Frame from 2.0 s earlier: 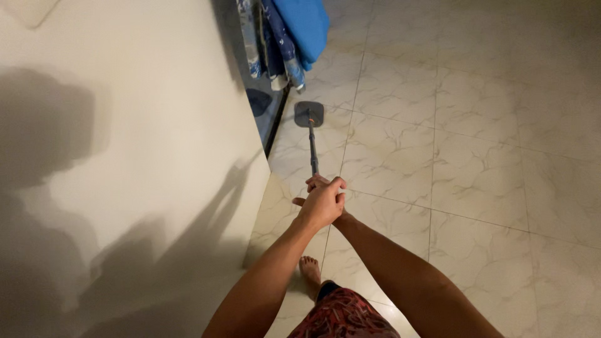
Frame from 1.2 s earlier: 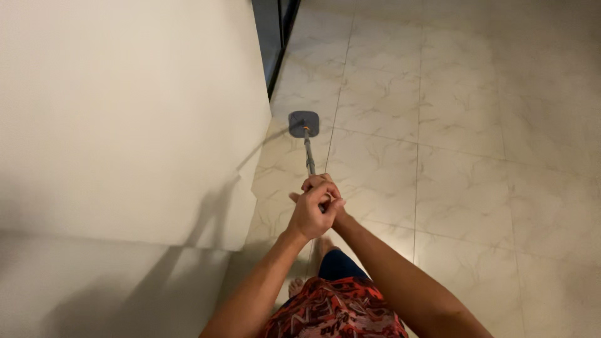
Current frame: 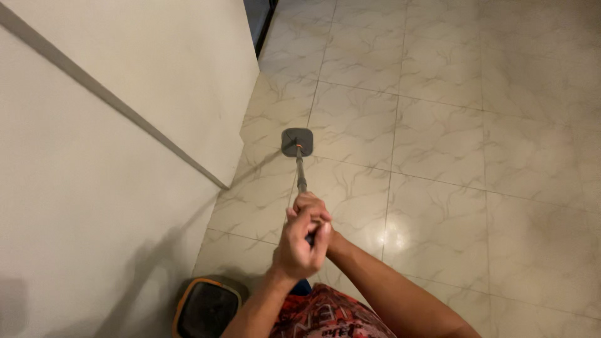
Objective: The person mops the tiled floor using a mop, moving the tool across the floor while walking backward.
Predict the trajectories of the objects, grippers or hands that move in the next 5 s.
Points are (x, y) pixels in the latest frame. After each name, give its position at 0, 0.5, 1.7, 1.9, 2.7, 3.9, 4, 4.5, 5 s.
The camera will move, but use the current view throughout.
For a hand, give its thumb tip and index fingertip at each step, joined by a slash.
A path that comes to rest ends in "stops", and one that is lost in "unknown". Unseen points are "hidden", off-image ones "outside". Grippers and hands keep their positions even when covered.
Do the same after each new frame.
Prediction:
gray flat mop with long handle: (300, 162) (307, 124) (297, 155) (296, 155) (279, 129) (276, 147) (276, 144) (314, 139) (301, 144)
left hand: (326, 226)/(328, 220) (332, 199)/(334, 194) (335, 195)/(333, 192) (336, 188)/(334, 184) (313, 186)/(317, 184) (314, 197)/(316, 192) (310, 202)/(313, 195) (326, 199)/(324, 193) (328, 203)/(325, 195)
right hand: (285, 209)/(300, 213) (303, 187)/(313, 187) (290, 211)/(299, 199) (289, 204)/(297, 198) (277, 189)/(289, 183) (268, 193)/(282, 193) (272, 195)/(279, 195) (296, 203)/(305, 197) (292, 197)/(300, 198)

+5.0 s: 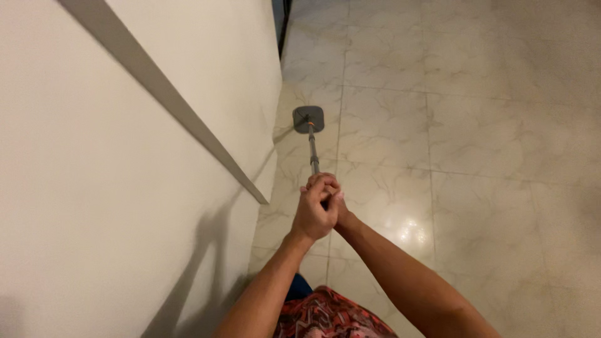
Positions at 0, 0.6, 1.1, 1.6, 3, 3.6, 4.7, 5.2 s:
gray flat mop with long handle: (312, 140) (305, 158) (340, 137) (337, 133) (336, 146) (338, 125) (335, 169) (359, 127)
left hand: (339, 194)/(336, 187) (320, 218)/(323, 211) (361, 206)/(363, 201) (365, 197)/(362, 193) (377, 224)/(377, 217) (367, 189)/(364, 184) (386, 243)/(386, 236) (388, 194)/(391, 188)
right hand: (304, 191)/(312, 192) (290, 207)/(300, 213) (323, 201)/(341, 199) (326, 200)/(343, 196) (330, 216)/(346, 213) (324, 196)/(337, 190) (327, 222)/(347, 233) (342, 192)/(357, 187)

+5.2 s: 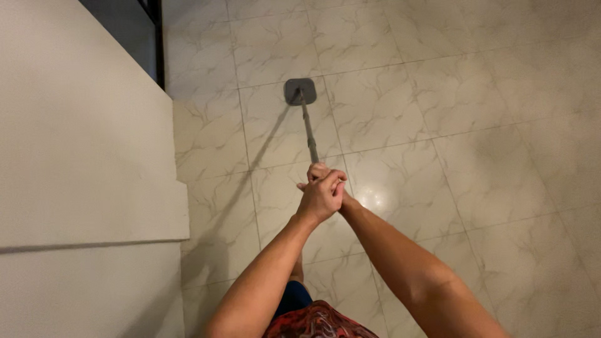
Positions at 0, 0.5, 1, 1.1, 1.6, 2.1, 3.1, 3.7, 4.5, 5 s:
gray flat mop with long handle: (307, 118) (300, 133) (294, 171) (296, 172) (287, 144) (285, 123) (290, 172) (281, 146) (289, 136) (289, 163)
left hand: (342, 185)/(344, 178) (336, 193)/(337, 187) (337, 219)/(337, 211) (338, 222)/(339, 216) (321, 208)/(323, 202) (320, 190)/(321, 184) (338, 218)/(338, 211) (330, 215)/(334, 208) (330, 192)/(329, 188) (337, 213)/(336, 209)
right hand: (298, 186)/(312, 180) (295, 196)/(310, 197) (287, 208)/(303, 216) (287, 213)/(305, 222) (279, 202)/(293, 205) (280, 195)/(294, 189) (285, 208)/(301, 217) (285, 211)/(298, 209) (285, 194)/(301, 192) (287, 205)/(302, 211)

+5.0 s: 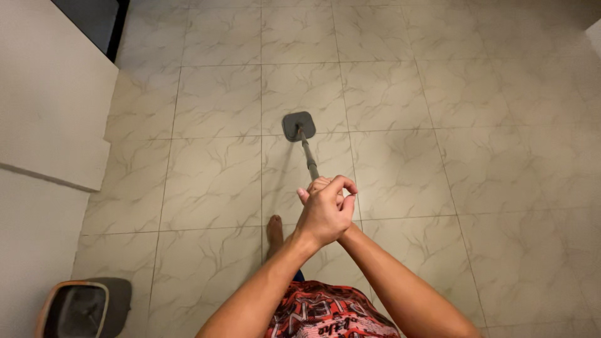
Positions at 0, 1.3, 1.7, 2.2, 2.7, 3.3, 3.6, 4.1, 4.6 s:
gray flat mop with long handle: (305, 146) (312, 110) (304, 131) (310, 159) (315, 127) (321, 113) (322, 135) (320, 115) (307, 139)
left hand: (350, 197)/(350, 193) (343, 182)/(344, 176) (336, 196)/(336, 189) (358, 230)/(358, 223) (349, 199)/(352, 196) (353, 177)/(354, 170) (355, 198)/(359, 190) (348, 182)/(352, 175) (347, 205)/(352, 192)
right hand: (298, 188)/(313, 195) (299, 181)/(316, 178) (287, 194)/(303, 194) (302, 204)/(317, 208) (304, 184)/(319, 192) (306, 169)/(323, 174) (308, 186)/(324, 196) (303, 182)/(319, 174) (291, 203)/(310, 200)

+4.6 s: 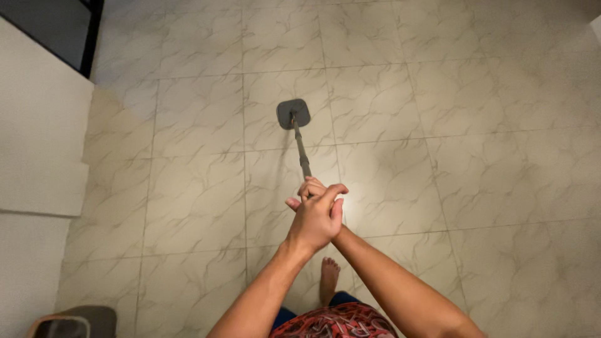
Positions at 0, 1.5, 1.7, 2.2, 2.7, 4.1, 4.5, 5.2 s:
gray flat mop with long handle: (299, 138) (290, 171) (291, 175) (299, 145) (296, 128) (321, 129) (321, 110) (320, 136)
left hand: (341, 202)/(345, 190) (328, 230)/(330, 218) (335, 228)/(338, 216) (331, 219)/(333, 211) (327, 191)/(328, 184) (341, 214)/(347, 206) (350, 183)/(354, 174) (357, 208)/(355, 197)
right hand: (286, 202)/(306, 199) (281, 221)/(301, 224) (286, 219)/(302, 223) (289, 210)/(305, 210) (288, 196)/(304, 189) (307, 192)/(318, 195) (311, 180)/(325, 171) (307, 187)/(322, 194)

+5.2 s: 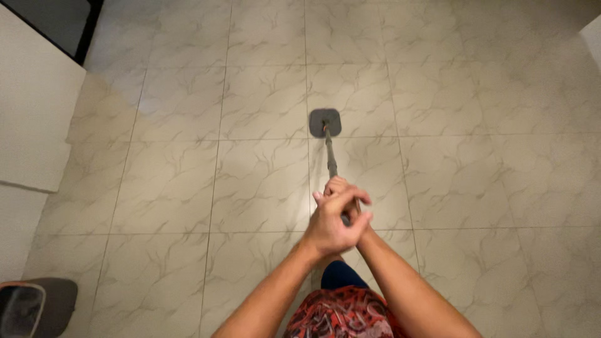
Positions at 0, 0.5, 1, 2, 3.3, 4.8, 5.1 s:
gray flat mop with long handle: (329, 144) (326, 155) (326, 121) (331, 157) (338, 143) (337, 135) (350, 152)
left hand: (367, 216)/(365, 205) (364, 234)/(369, 228) (351, 171)/(353, 164) (380, 237)/(378, 227) (377, 195)/(373, 188) (369, 198)/(367, 190) (394, 213)/(391, 204)
right hand: (313, 194)/(329, 201) (319, 214)/(332, 219) (315, 171)/(323, 171) (325, 211)/(339, 218) (327, 188)/(338, 190) (321, 197)/(339, 193) (336, 199)/(352, 208)

